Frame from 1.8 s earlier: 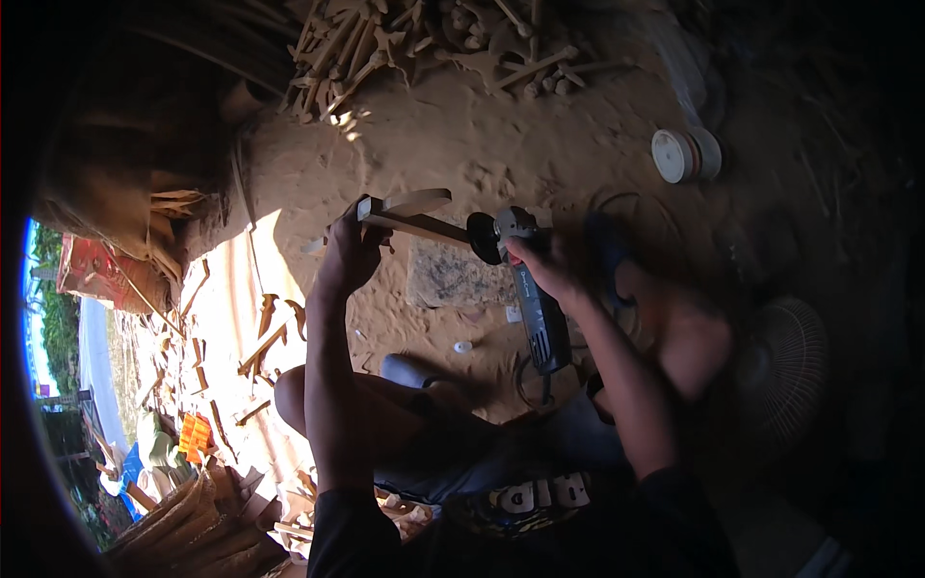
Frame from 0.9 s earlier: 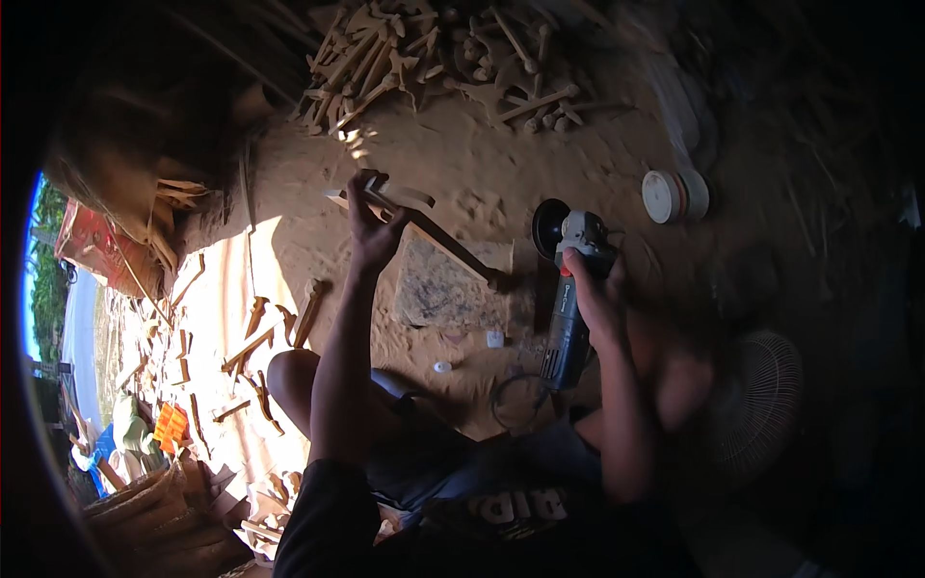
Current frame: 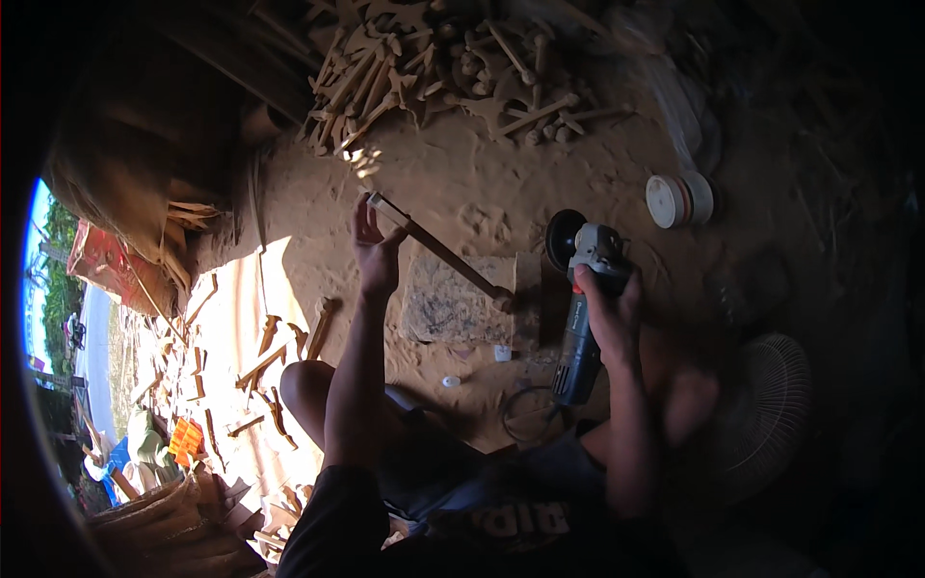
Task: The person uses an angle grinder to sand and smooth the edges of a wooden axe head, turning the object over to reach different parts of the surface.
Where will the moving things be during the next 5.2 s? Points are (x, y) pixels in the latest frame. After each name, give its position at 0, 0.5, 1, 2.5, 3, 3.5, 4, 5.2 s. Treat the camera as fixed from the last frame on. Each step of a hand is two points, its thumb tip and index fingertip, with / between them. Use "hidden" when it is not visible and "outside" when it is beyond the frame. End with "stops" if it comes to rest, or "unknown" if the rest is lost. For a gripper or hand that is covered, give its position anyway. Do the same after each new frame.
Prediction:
wooden axe: (428, 241) (428, 245) (440, 246) (432, 253) (457, 257) (460, 257) (469, 260) (437, 287)
angle grinder: (590, 296) (584, 297) (588, 312) (548, 328) (546, 334) (549, 343) (554, 330) (586, 330)
left hand: (405, 230)/(369, 194) (403, 232)/(373, 195) (417, 205)/(407, 187) (406, 199)/(421, 215) (431, 194)/(444, 212) (432, 194)/(441, 204) (454, 205)/(419, 192) (393, 248)/(396, 256)
right hand: (582, 266)/(600, 260) (573, 269)/(592, 259) (574, 285)/(600, 269) (531, 325)/(568, 303) (527, 334)/(570, 309) (531, 347)/(573, 324) (536, 327)/(571, 308) (567, 325)/(608, 308)

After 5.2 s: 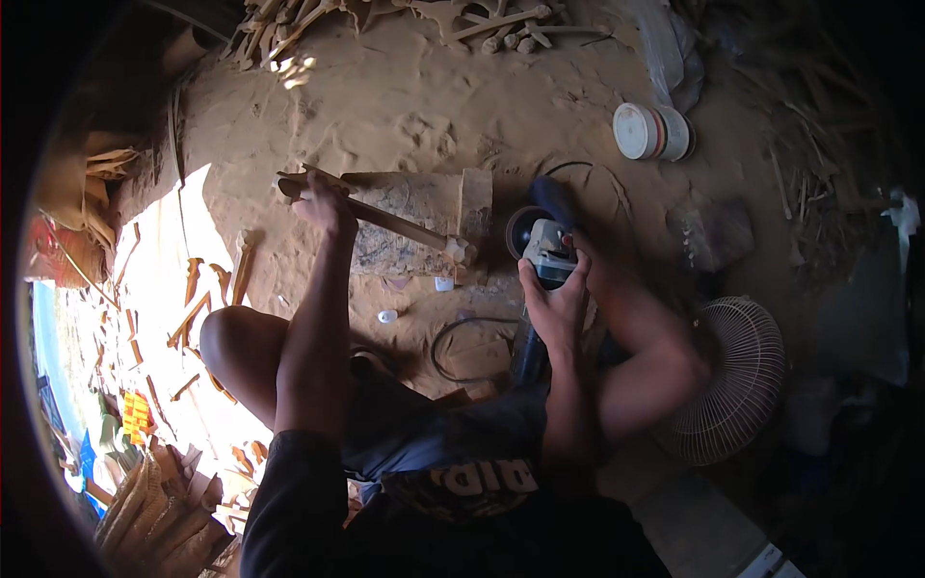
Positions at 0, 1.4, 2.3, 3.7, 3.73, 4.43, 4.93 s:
angle grinder: (546, 270) (493, 269) (465, 274) (490, 279) (489, 278) (484, 280) (496, 275)
right hand: (524, 263)/(573, 245) (471, 275)/(521, 240) (444, 279)/(488, 237) (470, 280)/(513, 253) (469, 280)/(513, 253) (459, 284)/(509, 256) (474, 280)/(525, 250)

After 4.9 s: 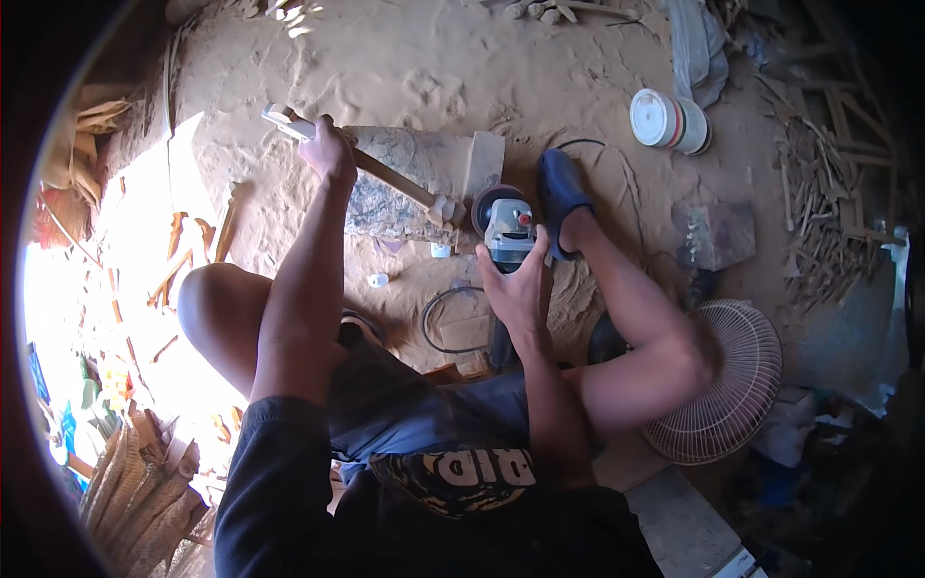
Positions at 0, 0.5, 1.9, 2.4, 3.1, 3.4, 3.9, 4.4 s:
wooden axe: (361, 160) (379, 151) (381, 151) (360, 116) (332, 113) (328, 114) (332, 112) (337, 111)
angle grinder: (507, 249) (500, 253) (493, 253) (548, 246) (479, 259) (477, 254) (483, 252) (485, 250)
left hand: (328, 120)/(333, 128) (366, 113)/(365, 125) (367, 114)/(367, 123) (391, 121)/(387, 135) (358, 105)/(352, 123) (357, 104)/(353, 121) (361, 105)/(358, 122) (364, 104)/(362, 119)
right hand: (484, 251)/(540, 226) (475, 260)/(530, 231) (469, 260)/(523, 230) (532, 240)/(583, 219) (452, 287)/(516, 229) (448, 283)/(519, 225) stops

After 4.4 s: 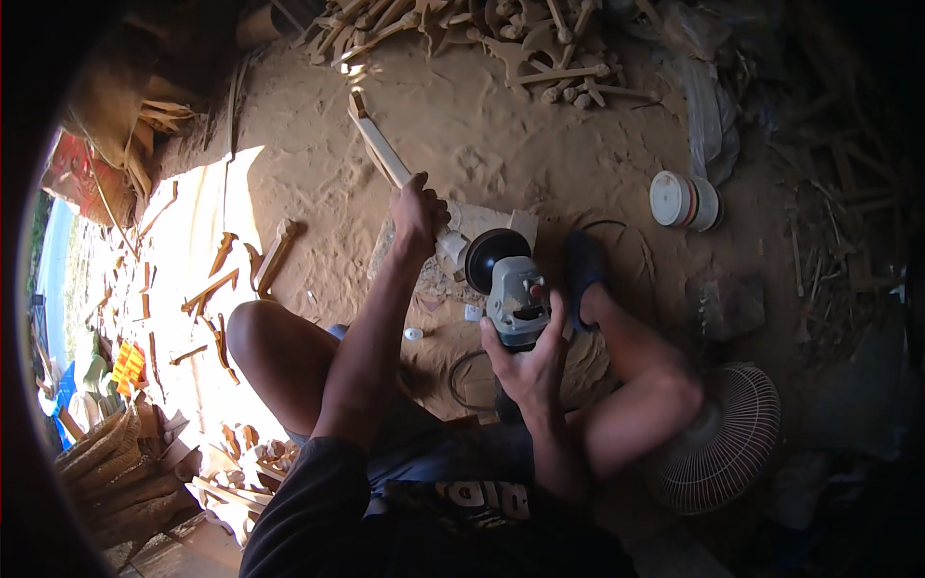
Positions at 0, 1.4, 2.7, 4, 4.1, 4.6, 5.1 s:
wooden axe: (400, 176) (385, 167) (383, 157) (377, 184) (386, 187) (376, 192) (369, 191)
angle grinder: (517, 308) (523, 309) (511, 314) (499, 305) stops
left hand: (424, 175)/(421, 187) (404, 161)/(395, 183) (412, 163)/(398, 164) (401, 180)/(399, 191) (411, 184)/(411, 191) (410, 198)/(419, 202) (407, 196)/(412, 203)
right hand: (484, 326)/(546, 286) (492, 326)/(551, 290) (479, 334)/(537, 291) (468, 333)/(528, 287) stops

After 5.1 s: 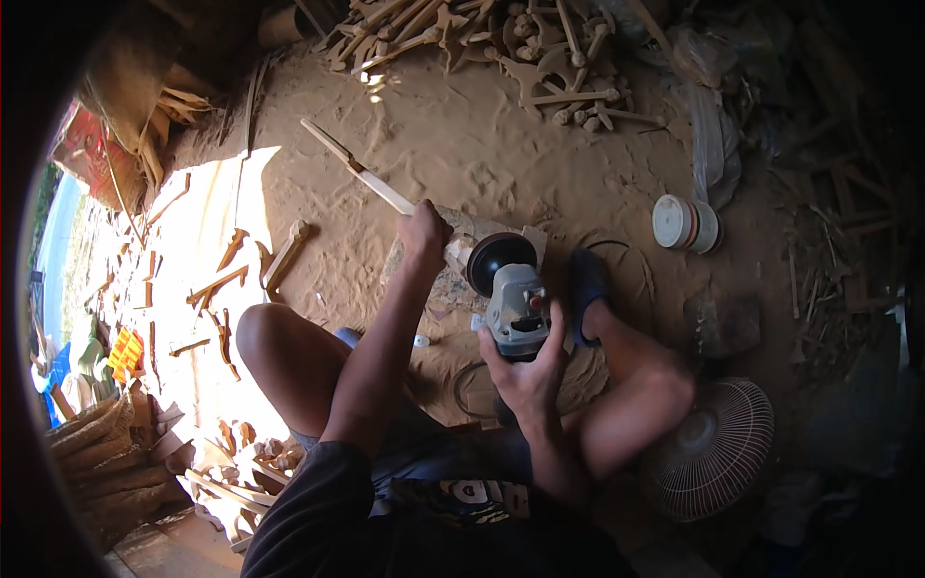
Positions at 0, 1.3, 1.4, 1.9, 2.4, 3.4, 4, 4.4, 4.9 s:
wooden axe: (392, 198) (406, 189) (409, 188) (386, 180) (390, 179) (398, 165) (353, 212) (369, 228) (372, 230)
angle grinder: (515, 314) (523, 314) (523, 314) (515, 313) (508, 318) (523, 313) (539, 316) (504, 306) (493, 303)
left hand: (428, 205)/(433, 213) (430, 200)/(438, 208) (432, 200)/(439, 208) (424, 188)/(412, 194) (426, 190)/(415, 194) (430, 180)/(421, 183) (375, 198)/(380, 209) (388, 223)/(386, 229) (390, 226)/(386, 231)
right hand: (483, 335)/(545, 295) (493, 335)/(548, 296) (494, 335)/(550, 296) (487, 336)/(545, 295) (483, 337)/(539, 295) (497, 330)/(548, 295) (515, 319)/(562, 298) (481, 312)/(527, 288) (473, 307)/(518, 285)

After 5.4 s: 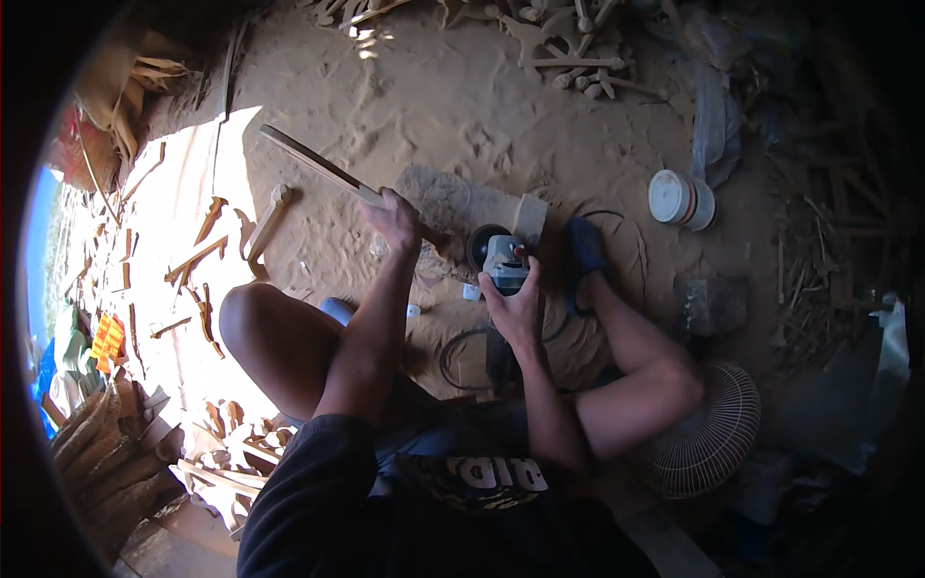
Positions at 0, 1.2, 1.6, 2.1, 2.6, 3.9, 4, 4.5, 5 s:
wooden axe: (366, 194) (381, 186) (390, 184) (389, 186) (405, 181) (404, 181) (400, 178) (377, 192) (391, 185)
left hand: (388, 188)/(385, 194) (404, 183)/(401, 191) (412, 185)/(410, 191) (415, 183)/(420, 201) (426, 184)/(428, 204) (429, 190)/(420, 190) (427, 190)/(418, 189) (395, 175)/(389, 178) (413, 177)/(406, 177)

